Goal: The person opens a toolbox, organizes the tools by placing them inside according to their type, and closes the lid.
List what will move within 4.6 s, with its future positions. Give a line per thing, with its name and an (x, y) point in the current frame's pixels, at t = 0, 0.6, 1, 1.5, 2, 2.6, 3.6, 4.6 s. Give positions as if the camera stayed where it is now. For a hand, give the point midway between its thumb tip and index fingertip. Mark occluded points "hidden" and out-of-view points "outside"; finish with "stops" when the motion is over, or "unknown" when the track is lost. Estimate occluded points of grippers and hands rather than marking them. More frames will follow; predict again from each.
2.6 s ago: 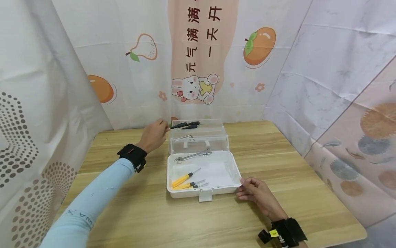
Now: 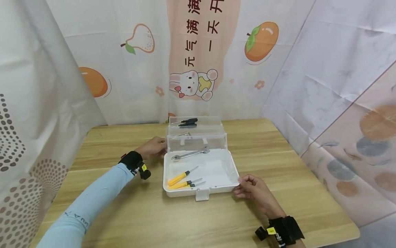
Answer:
left hand: (172, 145) (169, 135) (168, 134) (168, 135) (166, 137) (167, 147) (166, 171) (172, 175)
right hand: (242, 183) (241, 182) (241, 174) stops

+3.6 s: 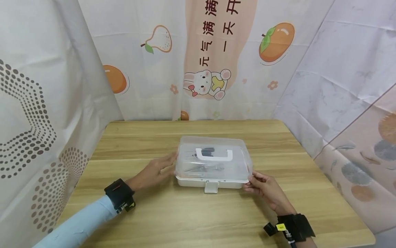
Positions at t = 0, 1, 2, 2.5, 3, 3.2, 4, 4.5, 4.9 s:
left hand: (179, 165) (185, 169) (187, 169) (187, 169) (187, 168) (187, 169) (187, 169) (186, 167) (184, 167)
right hand: (254, 176) (252, 174) (226, 191) (226, 180) (226, 186) (228, 181) (224, 176) (228, 174) (251, 164)

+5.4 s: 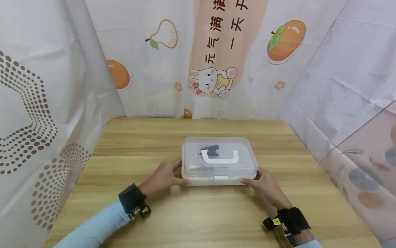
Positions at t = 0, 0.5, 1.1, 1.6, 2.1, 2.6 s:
white plastic toolbox with clear lid: (219, 161) (199, 147) (159, 130) (148, 129) (147, 129) hidden
left hand: (190, 169) (170, 155) (136, 135) (127, 134) (125, 134) unknown
right hand: (247, 175) (226, 163) (185, 138) (174, 136) (174, 136) unknown

